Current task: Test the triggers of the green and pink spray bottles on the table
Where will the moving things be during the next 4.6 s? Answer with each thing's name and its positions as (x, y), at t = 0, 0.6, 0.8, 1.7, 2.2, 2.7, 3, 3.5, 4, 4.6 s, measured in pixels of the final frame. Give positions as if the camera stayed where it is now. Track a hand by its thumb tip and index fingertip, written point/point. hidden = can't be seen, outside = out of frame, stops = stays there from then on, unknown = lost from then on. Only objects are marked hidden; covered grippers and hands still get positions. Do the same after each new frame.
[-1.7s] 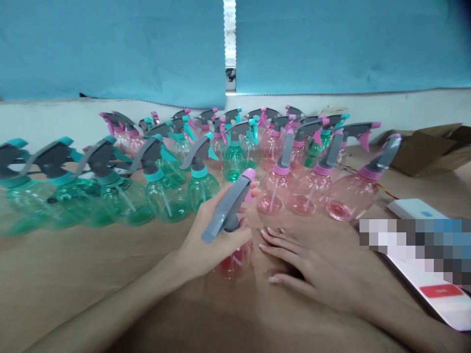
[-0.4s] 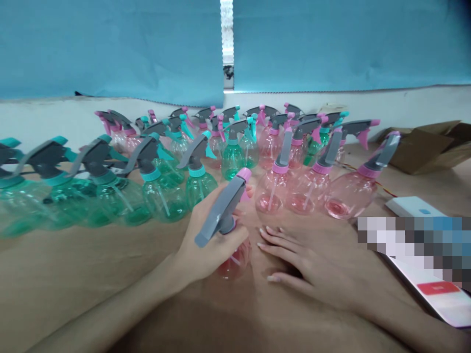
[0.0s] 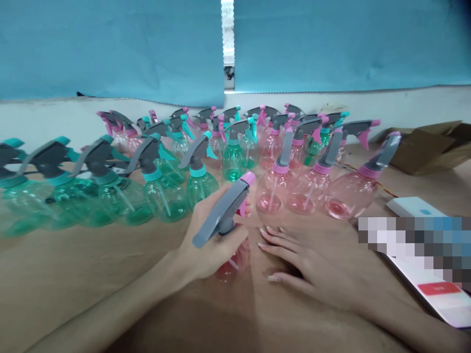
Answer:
pink spray bottle with grey trigger head: (230, 236) (232, 236) (233, 238) (208, 256) (233, 198) (232, 190) (233, 189) (234, 187) (245, 184) (245, 184)
left hand: (239, 225)/(238, 218) (240, 225)/(247, 207) (241, 222)/(248, 198) (249, 233)/(234, 175) (197, 254)/(200, 233) (209, 237)/(214, 223) (224, 228)/(226, 204) (227, 231)/(229, 211) (249, 232)/(253, 222) (256, 239)/(259, 226)
right hand: (273, 280)/(260, 244) (273, 281)/(260, 244) (273, 281)/(260, 243) (213, 263)/(226, 225) (230, 207)/(249, 186) (232, 199)/(250, 184) (234, 198)/(250, 183) (238, 198)/(250, 173) (286, 184)/(298, 167) (270, 182)/(286, 175)

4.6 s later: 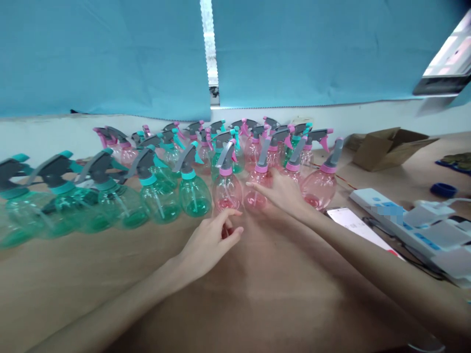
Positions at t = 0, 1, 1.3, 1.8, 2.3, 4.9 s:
pink spray bottle with grey trigger head: (259, 179) (253, 218) (235, 230) (221, 226) hidden (220, 223)
left hand: (239, 229)/(242, 219) (264, 208)/(253, 181) (245, 208)/(250, 190) (226, 213)/(229, 211) unknown
right hand: (250, 183)/(265, 176) (238, 242)/(251, 213) (234, 270)/(237, 226) (247, 275)/(243, 226) (249, 273)/(243, 228) (249, 260)/(244, 230)

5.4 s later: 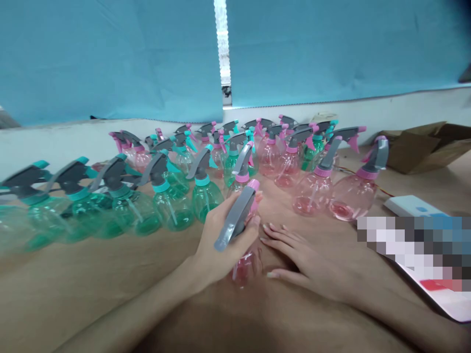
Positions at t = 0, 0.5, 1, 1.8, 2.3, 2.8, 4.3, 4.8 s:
left hand: (254, 220)/(255, 218) (257, 225)/(258, 211) (257, 230)/(262, 197) (254, 230)/(261, 202) (250, 234)/(252, 224) (252, 231)/(253, 219) (256, 231)/(261, 205) (252, 231)/(257, 214)

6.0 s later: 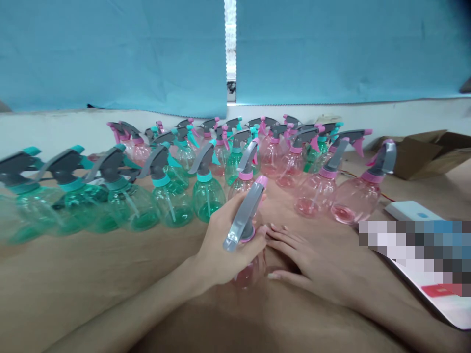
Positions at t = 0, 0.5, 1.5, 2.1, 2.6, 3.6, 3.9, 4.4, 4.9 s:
pink spray bottle with grey trigger head: (247, 243) (246, 243) (246, 243) (247, 244) (249, 243) (293, 214) (287, 193) (283, 183) (280, 181)
left hand: (261, 229)/(266, 204) (262, 229)/(265, 207) (254, 234)/(259, 220) (258, 228)/(256, 226) (258, 225)/(257, 229) (308, 212)/(290, 166) (259, 239)/(262, 220) (253, 241)/(258, 230) (260, 237)/(267, 229)

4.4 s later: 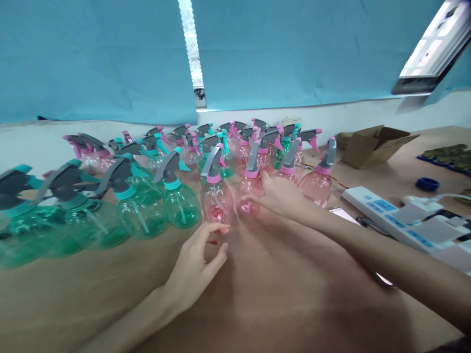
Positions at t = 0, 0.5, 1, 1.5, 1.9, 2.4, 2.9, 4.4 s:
pink spray bottle with grey trigger head: (286, 175) (286, 175) (286, 175) (286, 179) (286, 186) (254, 234) (197, 260) (190, 248)
left hand: (223, 244)/(227, 232) (230, 239)/(235, 230) (236, 232)/(240, 224) (242, 218)/(244, 209) (245, 233)/(250, 228) (246, 245)/(236, 208) (205, 242)/(207, 212) (201, 231)/(206, 222)
right hand: (246, 195)/(259, 179) (245, 194)/(257, 182) (285, 184)/(286, 179) (283, 184)/(293, 170) (282, 192)/(292, 179) (250, 255)/(260, 237) (197, 305)/(203, 245) (242, 286)/(229, 245)

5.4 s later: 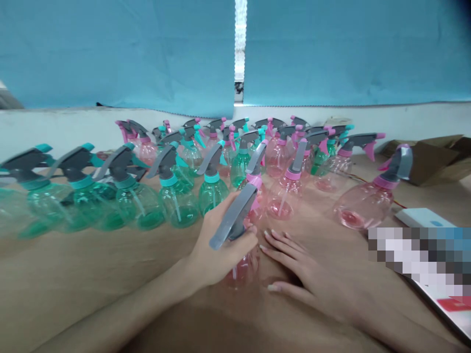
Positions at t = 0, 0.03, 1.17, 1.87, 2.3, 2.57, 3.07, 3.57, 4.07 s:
left hand: (249, 230)/(251, 217) (249, 230)/(251, 218) (248, 230)/(243, 222) (251, 229)/(252, 215) (256, 228)/(258, 207) (260, 236)/(260, 215) (257, 235)/(257, 218) (252, 234)/(252, 221) (250, 233)/(252, 222)

